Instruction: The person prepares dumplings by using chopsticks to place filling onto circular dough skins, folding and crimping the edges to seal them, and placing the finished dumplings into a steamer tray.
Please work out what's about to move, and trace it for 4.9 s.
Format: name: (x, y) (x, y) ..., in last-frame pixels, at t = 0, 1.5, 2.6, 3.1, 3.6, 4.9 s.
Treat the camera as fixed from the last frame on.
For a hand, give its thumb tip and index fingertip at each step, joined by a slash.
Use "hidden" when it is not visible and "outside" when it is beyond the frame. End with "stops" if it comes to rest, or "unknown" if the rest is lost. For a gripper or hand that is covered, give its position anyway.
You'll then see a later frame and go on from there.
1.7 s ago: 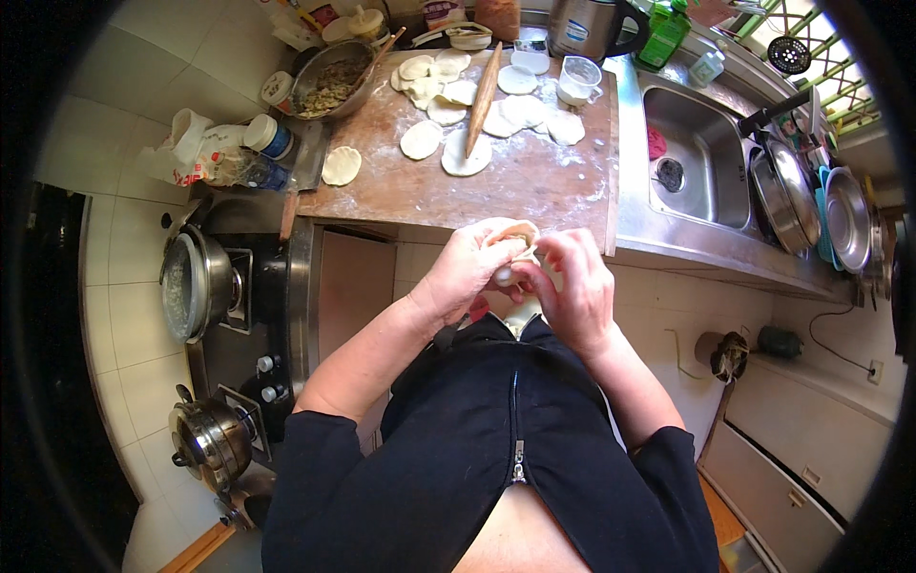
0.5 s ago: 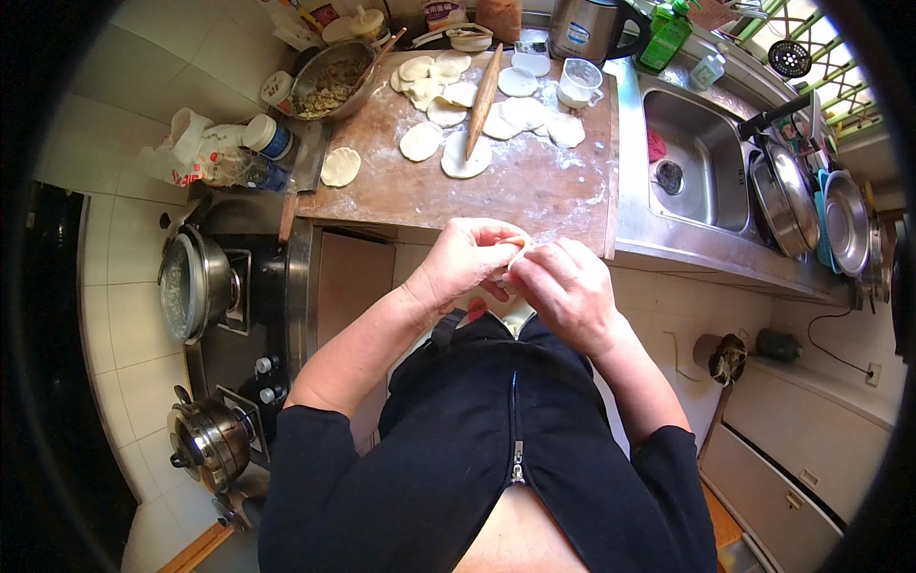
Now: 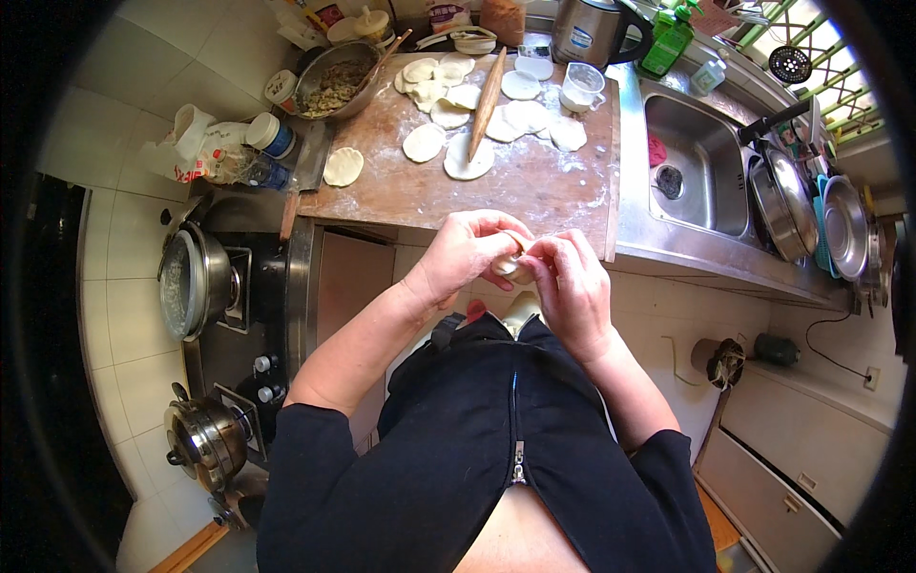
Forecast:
pleated dumpling: (510, 258) (506, 251) (497, 263) (503, 262) (511, 284) (762, 374)
left hand: (517, 243)/(530, 240) (512, 238)/(526, 238) (498, 221)/(519, 249) (496, 207)/(533, 247) (519, 233)/(535, 286) (770, 343)/(763, 368)
right hand: (528, 261)/(541, 249) (517, 257)/(530, 247) (517, 272)/(516, 257) (521, 270)/(531, 253) (526, 296)/(531, 258) (768, 383)/(777, 378)

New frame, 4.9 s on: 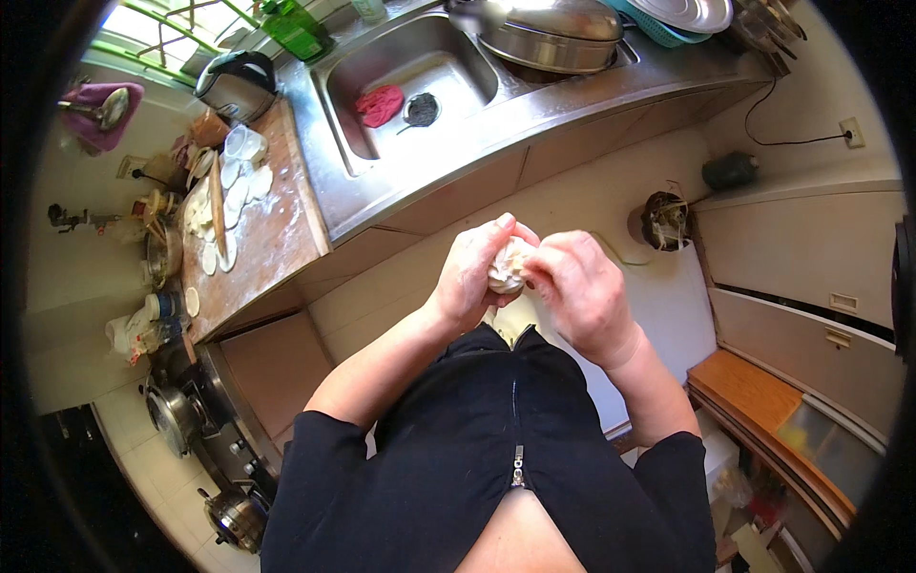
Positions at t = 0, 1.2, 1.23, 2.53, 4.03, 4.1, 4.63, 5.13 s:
pleated dumpling: (510, 265) (618, 38) (623, 36) (729, 5) (763, 9) (763, 10) (762, 9) (786, 25)
left hand: (500, 211)/(534, 248) (590, 18)/(627, 41) (595, 14)/(631, 39) outside/(731, 4) outside/(761, 11) outside/(761, 12) outside/(765, 8) outside/(771, 19)
right hand: (534, 271)/(538, 255) (636, 38)/(631, 17) (640, 33)/(633, 12) (743, 20)/(748, 15) (772, 9)/(766, 1) (772, 9)/(767, 2) (781, 15)/outside (790, 35)/(774, 10)

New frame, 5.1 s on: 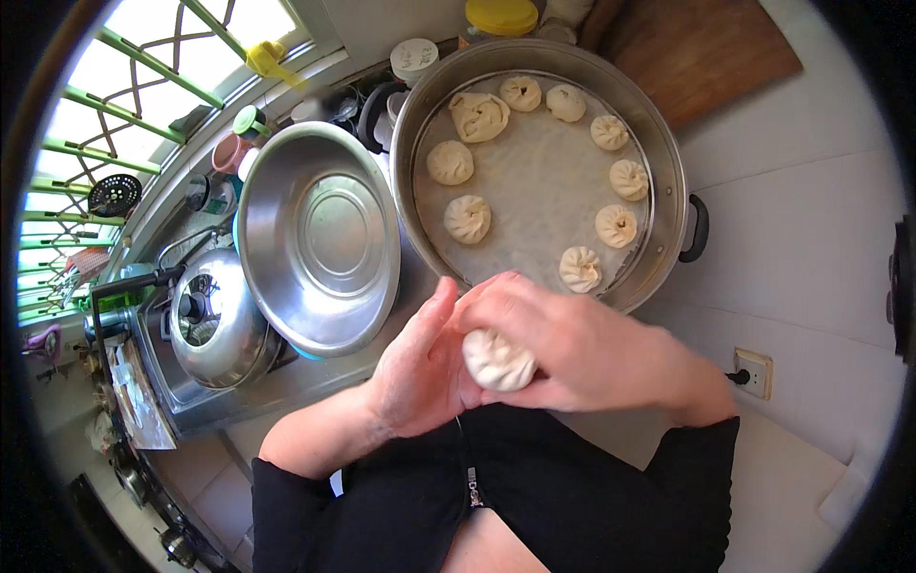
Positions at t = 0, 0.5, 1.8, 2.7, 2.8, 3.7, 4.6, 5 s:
pleated dumpling: (499, 358) (522, 262) hidden (533, 285) (537, 288) (525, 280) hidden hidden
left hand: (434, 268)/(520, 282) (346, 293)/(397, 275) (219, 422)/(237, 398) (271, 411)/(305, 392) (287, 398)/(323, 378) (228, 411)/(251, 390) (192, 510)/(190, 500) (169, 476)/(170, 468)
right hand: (499, 385)/(472, 317) (530, 290)/(512, 242) (285, 303)/(282, 284) (538, 309)/(537, 259) (540, 315)/(528, 267) (534, 300)/(517, 253) (165, 446)/(173, 444) (146, 409)/(147, 404)

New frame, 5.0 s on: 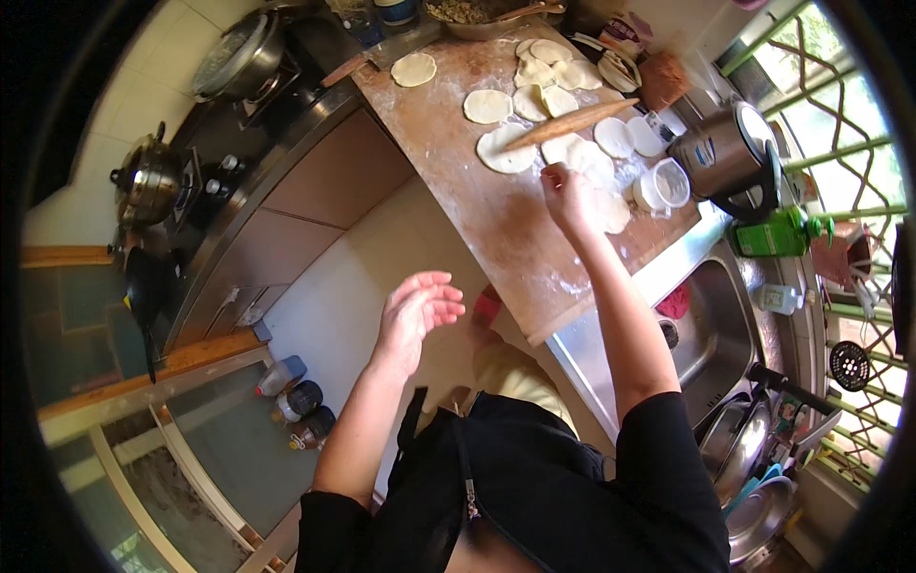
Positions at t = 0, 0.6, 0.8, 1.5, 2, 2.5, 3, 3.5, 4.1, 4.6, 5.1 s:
round dough skin: (505, 148) (503, 141) (501, 142) (461, 64) (430, 42) (420, 17) (411, 2) (401, 22) (399, 6) outside outside
pair of wooden chopsticks: (524, 11) (524, 11) (524, 11) (524, 11) (524, 11) (524, 11) (524, 11) (517, 14) outside outside outside
left hand: (431, 286)/(447, 278) (504, 159)/(504, 149) (501, 157)/(507, 152) (479, 72)/(504, 92) (439, 48)/(455, 58) (418, 43)/(439, 51) (399, 24)/(426, 30) (403, 39)/(420, 46) (398, 22)/(414, 27) (399, 9)/(415, 14) (396, 7)/(415, 13)
right hand: (545, 176)/(548, 174) (516, 169)/(535, 170) (504, 172)/(520, 177) (489, 97)/(492, 103) (465, 59)/(457, 75) (434, 55)/(428, 65) (441, 38)/(434, 57) (542, 15)/(549, 31) outside/(503, 6) outside outside

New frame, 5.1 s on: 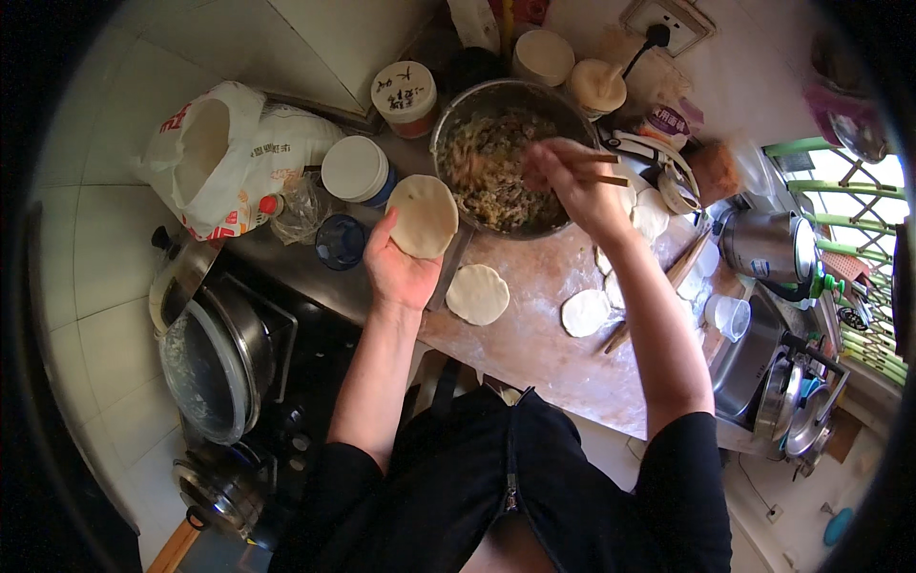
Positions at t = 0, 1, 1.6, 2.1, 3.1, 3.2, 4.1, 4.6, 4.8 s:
round dough skin: (422, 216) (422, 233) (420, 230) (406, 222) (497, 186) (499, 189) (425, 226) (409, 222) (446, 201)
pair of wooden chopsticks: (561, 166) (610, 213) (617, 203) (591, 220) (620, 242) (636, 251) (594, 208) (578, 215) (613, 228)
left hand: (391, 210)/(410, 190) (390, 229)/(410, 206) (386, 225)/(407, 204) (374, 215)/(391, 197) (454, 176)/(488, 153) (453, 178)/(487, 155) (393, 228)/(418, 187) (369, 216)/(395, 190) (400, 189)/(436, 169)
right hand: (548, 154)/(539, 151) (600, 200)/(592, 199) (616, 182)/(602, 183) (621, 204)/(598, 208) (673, 236)/(643, 231) (689, 244)/(657, 236) (610, 190)/(592, 187) (625, 203)/(602, 207) (678, 226)/(648, 226)

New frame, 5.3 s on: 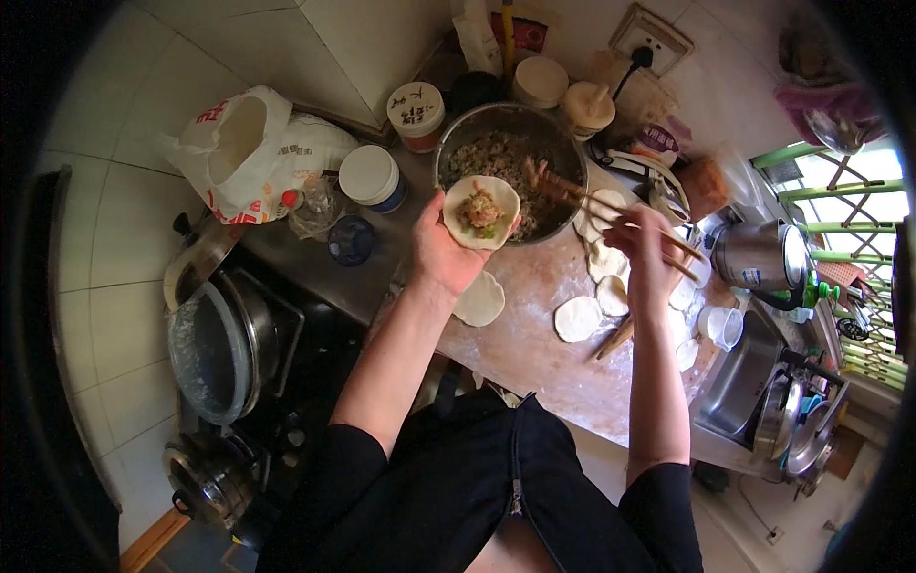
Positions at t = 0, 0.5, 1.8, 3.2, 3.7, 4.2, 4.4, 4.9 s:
round dough skin: (481, 212) (479, 238) (608, 438) (594, 487) (602, 472) stops
pair of wooden chopsticks: (615, 219) (581, 240) (620, 239) stops
left hand: (442, 192)/(478, 180) (446, 207)/(480, 202) (626, 441)/(629, 437) (613, 478)/(612, 466) (606, 483)/(621, 466) (619, 477)/(625, 457) stops
right hand: (643, 213)/(622, 211) (649, 212)/(622, 223) (621, 443)/(634, 423) (617, 489)/(624, 491) (619, 474)/(624, 472) (614, 479)/(624, 477) (616, 484)/(624, 485) (620, 473)/(635, 467)

